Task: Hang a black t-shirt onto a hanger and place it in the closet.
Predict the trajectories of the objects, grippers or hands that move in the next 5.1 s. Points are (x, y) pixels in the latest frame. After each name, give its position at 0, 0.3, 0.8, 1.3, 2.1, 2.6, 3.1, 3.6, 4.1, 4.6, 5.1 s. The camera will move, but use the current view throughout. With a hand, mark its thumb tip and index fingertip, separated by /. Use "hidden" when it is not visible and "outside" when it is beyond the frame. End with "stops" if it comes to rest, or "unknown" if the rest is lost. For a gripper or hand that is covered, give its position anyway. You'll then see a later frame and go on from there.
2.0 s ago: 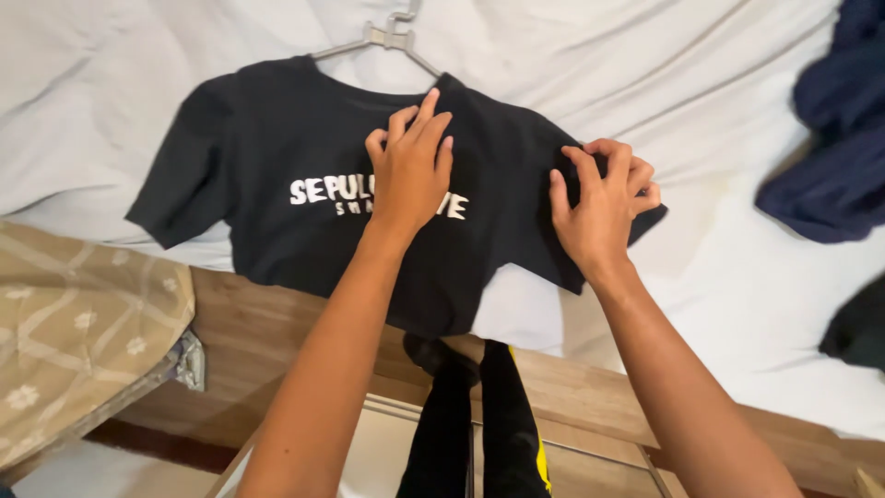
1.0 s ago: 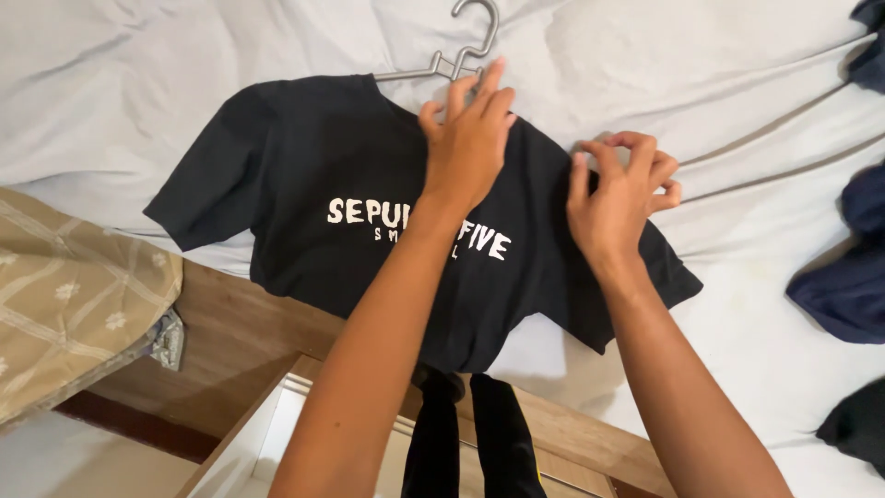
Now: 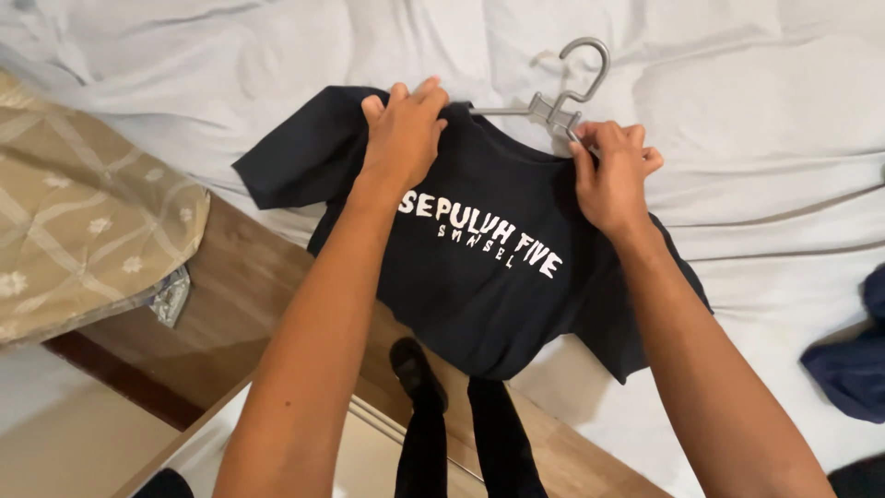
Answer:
black t-shirt with white lettering: (470, 246) (461, 273) (304, 490) outside outside outside outside outside outside outside outside
grey plastic hanger: (553, 115) (537, 146) (331, 343) hidden hidden hidden hidden hidden hidden hidden hidden
left hand: (438, 125)/(440, 110) (402, 184)/(401, 167) (94, 402)/(69, 389) outside outside outside outside outside outside outside outside
right hand: (574, 146)/(577, 138) (567, 175)/(570, 162) (362, 348)/(362, 326) unknown

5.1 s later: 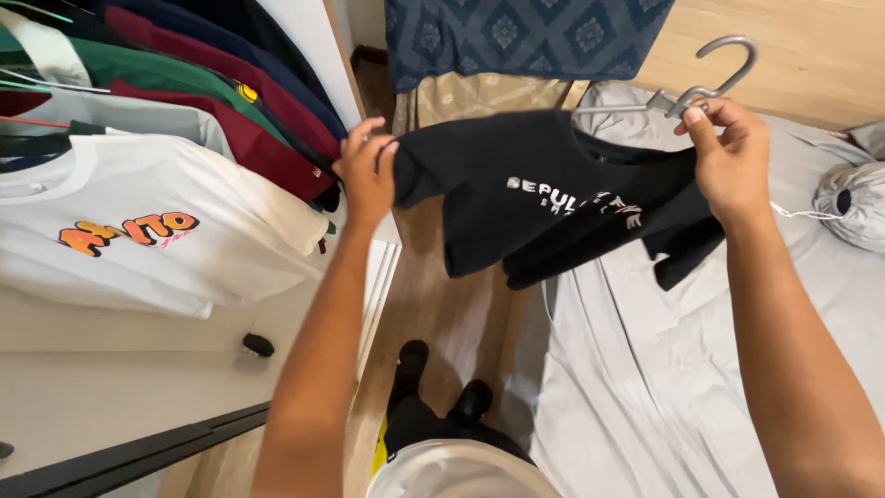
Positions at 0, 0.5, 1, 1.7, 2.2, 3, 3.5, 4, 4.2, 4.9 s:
black t-shirt with white lettering: (560, 196) (551, 214) (552, 225) (570, 241) (574, 253) (546, 253) (516, 235) (515, 247) (537, 254) (559, 259)
grey plastic hanger: (669, 105) (632, 119) (627, 130) (635, 149) (617, 154) (569, 128) (521, 111) (540, 132) (568, 139) (606, 152)
left hand: (391, 145)/(391, 141) (442, 139)/(438, 120) (457, 160)/(456, 161) (523, 171)/(525, 156) (591, 189)/(607, 156) (560, 151)/(597, 122) (511, 132)/(548, 102) (520, 155)/(557, 125) (548, 157)/(585, 129) (571, 176)/(595, 147)
right hand: (688, 111)/(683, 119) (649, 124)/(646, 130) (644, 134)/(641, 141) (653, 154)/(649, 163) (621, 163)/(622, 162) (618, 183)/(629, 155) (644, 198)/(642, 187) (607, 200)/(611, 180) (588, 179)/(590, 165) (610, 170)/(618, 168)

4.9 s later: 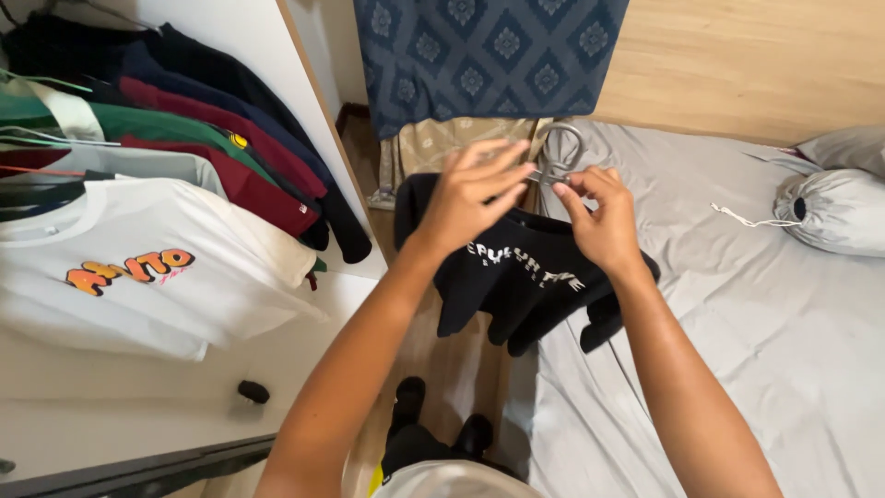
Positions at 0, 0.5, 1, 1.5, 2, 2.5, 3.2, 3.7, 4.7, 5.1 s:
black t-shirt with white lettering: (523, 270) (530, 271) (532, 265) (536, 262) (543, 258) (543, 256) (513, 265) (510, 270) (426, 226) (413, 209)
grey plastic hanger: (550, 173) (561, 180) (566, 181) (594, 175) (621, 169) (619, 168) (551, 171) (523, 172) (404, 119) (383, 104)
left hand: (521, 194)/(536, 167) (475, 198)/(478, 187) (478, 190)/(479, 165) (424, 221)/(422, 210) (387, 208)/(394, 200) (379, 210)/(383, 201) (477, 189)/(476, 172) (489, 190)/(493, 161) (403, 133)/(423, 104) (381, 123)/(403, 92)
right hand: (556, 188)/(563, 186) (576, 192)/(583, 189) (582, 192)/(586, 192) (610, 185)/(610, 184) (635, 180)/(637, 179) (636, 178)/(640, 182) (565, 181)/(566, 182) (536, 182)/(539, 181) (507, 188)/(511, 159) (536, 195)/(536, 187)

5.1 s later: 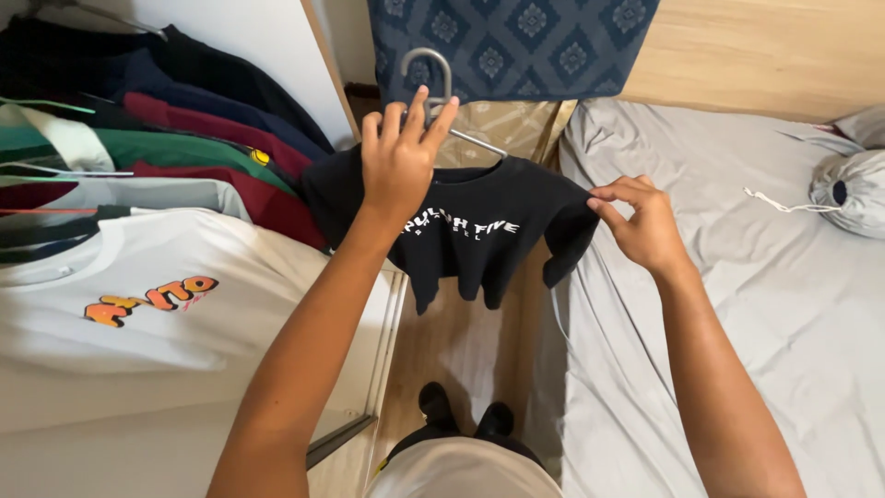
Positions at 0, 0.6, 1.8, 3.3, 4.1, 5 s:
black t-shirt with white lettering: (459, 224) (445, 220) (499, 199) (475, 213) (499, 184) (529, 168)
grey plastic hanger: (429, 111) (407, 110) (465, 104) (470, 128) (530, 71) (547, 62)
left hand: (426, 131)/(453, 97) (406, 132)/(432, 99) (463, 120)/(479, 85) (390, 184)/(387, 176) (337, 241)/(336, 229) (451, 144)/(434, 115)
right hand: (592, 203)/(592, 194) (586, 215)/(590, 205) (551, 131)/(549, 116) (484, 135)/(481, 125) (545, 79)/(545, 70) (560, 70)/(557, 64)

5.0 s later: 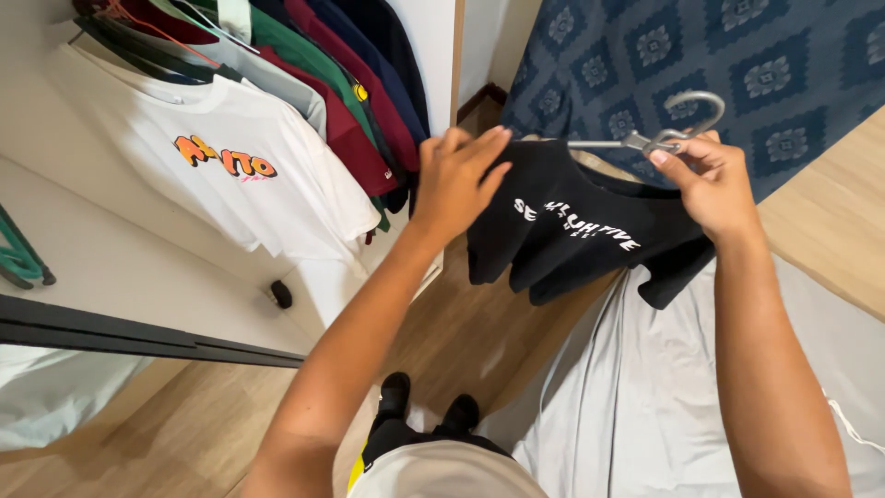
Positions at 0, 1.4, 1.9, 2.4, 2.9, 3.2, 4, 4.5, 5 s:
black t-shirt with white lettering: (570, 228) (534, 256) (491, 272) (448, 298) (466, 281) (485, 250) (482, 206) (487, 228) (503, 239)
grey plastic hanger: (646, 144) (572, 163) (537, 169) (484, 173) (501, 153) (510, 128) (500, 99) (519, 117) (537, 131)
left hand: (507, 167)/(505, 133) (522, 187)/(540, 148) (502, 179)/(513, 153) (454, 179)/(465, 155) (470, 156)/(478, 131) (476, 132)/(486, 106) (470, 108)/(480, 80) (489, 126)/(500, 97) (509, 138)/(517, 113)
right hand: (654, 157)/(655, 150) (583, 181)/(586, 174) (532, 183)/(533, 177) (545, 245)/(553, 221) (580, 234)/(583, 217) (589, 193)/(593, 181) (622, 185)/(619, 173) (579, 167)/(582, 144) (539, 152)/(551, 143)

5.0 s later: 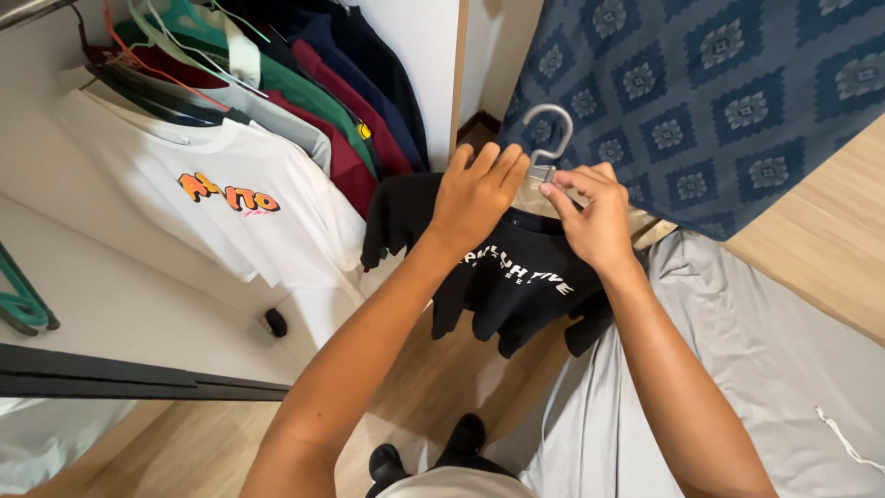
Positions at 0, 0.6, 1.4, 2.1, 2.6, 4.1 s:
black t-shirt with white lettering: (509, 274) (517, 251) (522, 266) (403, 270) (331, 310) (245, 243)
grey plastic hanger: (539, 170) (551, 158) (539, 170) (375, 181) (281, 215) (116, 96)
left hand: (513, 177)/(521, 154) (461, 170)/(457, 148) (500, 199)/(507, 165) (351, 201)/(345, 171) (250, 238)/(244, 211) (103, 127)/(83, 88)
right hand: (542, 189)/(552, 181) (567, 175)/(568, 169) (552, 186)/(552, 181) (390, 197)/(390, 192) (378, 237)/(372, 224) (250, 155)/(241, 141)

